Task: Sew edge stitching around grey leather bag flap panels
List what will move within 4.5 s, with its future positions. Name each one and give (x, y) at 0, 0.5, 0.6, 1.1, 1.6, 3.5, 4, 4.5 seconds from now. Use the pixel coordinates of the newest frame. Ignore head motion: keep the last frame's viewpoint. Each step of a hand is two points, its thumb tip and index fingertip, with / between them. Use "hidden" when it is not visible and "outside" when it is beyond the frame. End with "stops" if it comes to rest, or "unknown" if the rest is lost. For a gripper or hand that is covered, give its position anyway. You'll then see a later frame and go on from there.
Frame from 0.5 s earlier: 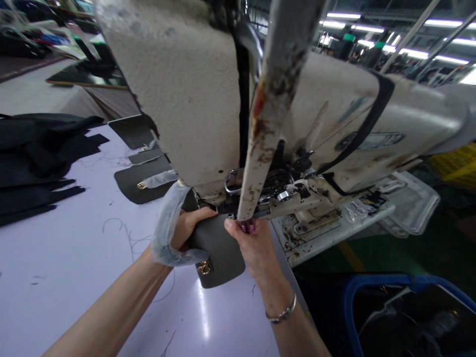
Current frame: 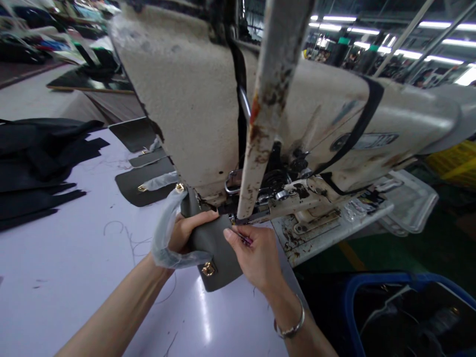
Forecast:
grey leather flap panel with wrapped handle: (210, 243) (216, 236) (215, 235) (212, 232) (211, 228) (200, 214) (198, 213) (191, 206)
pink thread snips: (242, 236) (256, 219) (258, 217) (261, 217) (260, 221) (248, 234) (239, 237) (235, 234)
right hand: (227, 232)/(236, 252) (241, 224)/(266, 231) (243, 223)/(267, 229) (240, 221)/(250, 230) (239, 223)/(250, 232) (227, 221)/(224, 236) (224, 224)/(226, 247) (224, 218)/(219, 238)

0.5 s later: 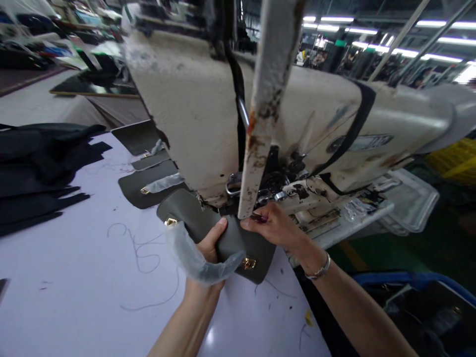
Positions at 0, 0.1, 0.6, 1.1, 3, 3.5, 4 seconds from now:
grey leather flap panel with wrapped handle: (217, 236) (217, 234) (214, 231) (213, 228) (201, 215) (199, 213) (192, 207)
pink thread snips: (257, 218) (259, 216) (261, 216) (261, 220) (249, 233) (240, 237) (236, 233)
right hand: (242, 223)/(266, 230) (243, 222)/(267, 228) (241, 221)/(251, 229) (239, 222)/(251, 231) (228, 221)/(226, 236) (226, 224)/(227, 246) (225, 218)/(220, 238)

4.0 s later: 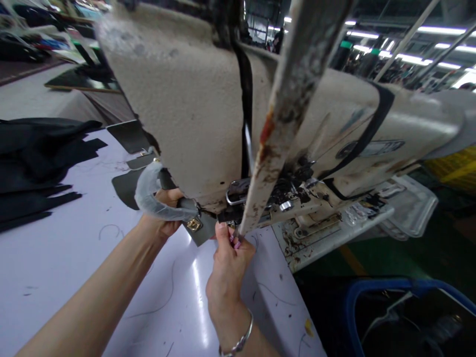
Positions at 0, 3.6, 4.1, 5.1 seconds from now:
grey leather flap panel with wrapped handle: (190, 210) (156, 245) (147, 253) (213, 299)
pink thread snips: (235, 239) (249, 239) (236, 239) (249, 236)
right hand: (223, 223)/(218, 244) (229, 225)/(220, 246) (226, 220)/(211, 236) (227, 227)/(224, 239)

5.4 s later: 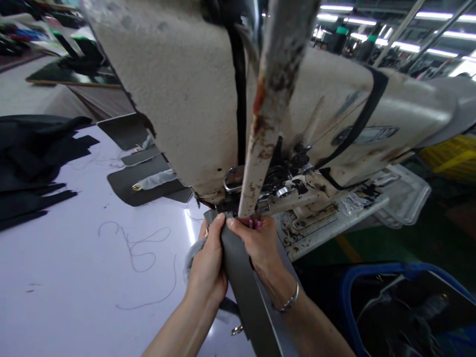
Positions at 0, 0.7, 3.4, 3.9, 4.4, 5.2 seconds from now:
grey leather flap panel with wrapped handle: (242, 283) (240, 275) (168, 216) (168, 216) (168, 216) hidden
grey leather flap panel with wrapped handle: hidden hidden hidden (9, 296) (145, 341) (175, 209)
pink thread snips: (254, 222) (255, 222) hidden (200, 310) (220, 289) (251, 237)
left hand: (224, 216)/(223, 213) (224, 211)/(218, 205) outside outside (83, 330)/(89, 303) (185, 214)/(173, 201)

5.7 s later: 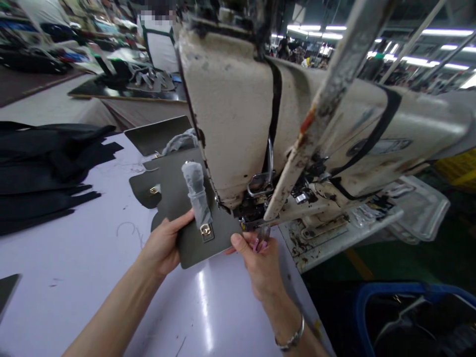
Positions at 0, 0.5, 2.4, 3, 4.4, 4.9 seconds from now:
grey leather flap panel with wrapped handle: (197, 210) (194, 206) (178, 189) (147, 205) (148, 273) (144, 287)
pink thread snips: (261, 241) (258, 240) (251, 238) (253, 238) (264, 238) (264, 236)
right hand: (234, 235)/(233, 257) (238, 225)/(227, 244) (232, 220)/(224, 236) (234, 223)/(229, 240) (239, 234)/(241, 254) (242, 236)/(250, 255)

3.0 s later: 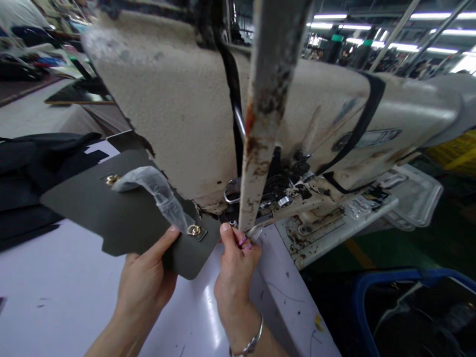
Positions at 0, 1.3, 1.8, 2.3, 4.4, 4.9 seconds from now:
grey leather flap panel with wrapped handle: hidden (174, 215) (174, 215) (174, 215) hidden (115, 188)
grey leather flap panel with wrapped handle: (134, 213) (140, 284) (137, 299) (180, 282) (182, 262) (182, 262)
pink thread snips: (247, 240) (258, 239) (258, 237) (259, 235) (201, 236) (200, 235)
right hand: (227, 225)/(223, 244) (232, 237)/(235, 257) (236, 239)/(244, 257) (235, 232)/(241, 247) (205, 219)/(196, 218) (204, 218)/(191, 215)

